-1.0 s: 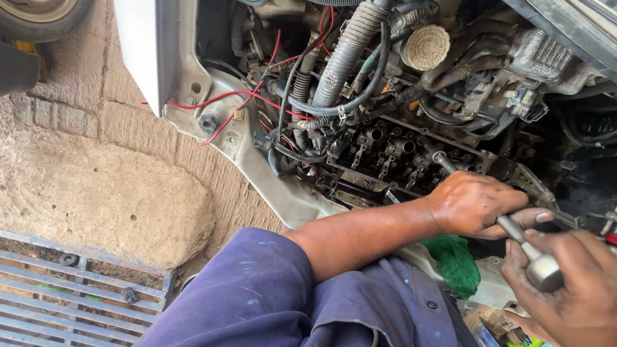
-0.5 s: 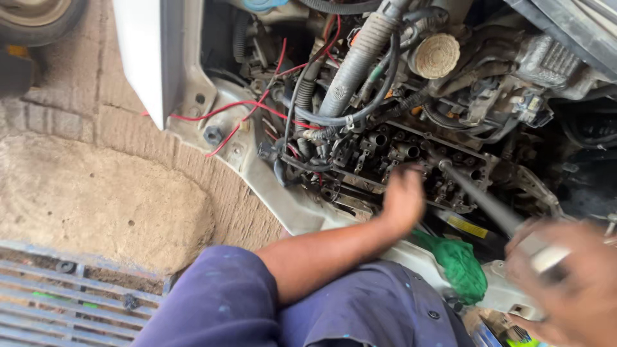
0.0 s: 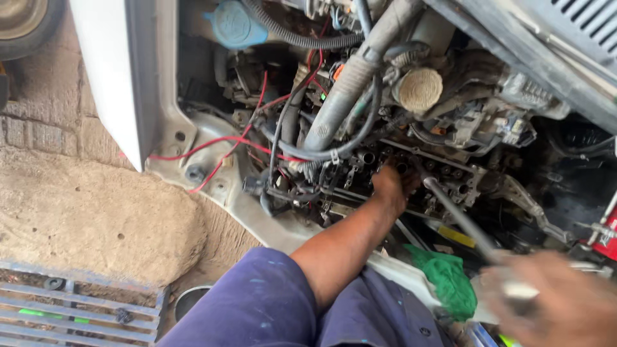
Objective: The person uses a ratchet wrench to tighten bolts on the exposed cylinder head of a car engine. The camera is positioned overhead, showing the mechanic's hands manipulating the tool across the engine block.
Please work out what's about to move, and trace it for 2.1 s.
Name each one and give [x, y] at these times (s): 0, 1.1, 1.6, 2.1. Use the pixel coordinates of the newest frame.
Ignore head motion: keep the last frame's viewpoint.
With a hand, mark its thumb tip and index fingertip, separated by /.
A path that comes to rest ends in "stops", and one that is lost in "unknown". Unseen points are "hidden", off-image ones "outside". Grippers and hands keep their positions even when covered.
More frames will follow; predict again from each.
ratchet wrench with long extension bar: [474, 234] [461, 232] [453, 238] [455, 249]
left hand: [393, 164]/[400, 156] [388, 166]/[406, 165] [390, 166]/[403, 171] [391, 169]/[406, 172]
right hand: [481, 280]/[491, 270] [498, 293]/[505, 278] [499, 299]/[494, 278] [514, 277]/[523, 272]

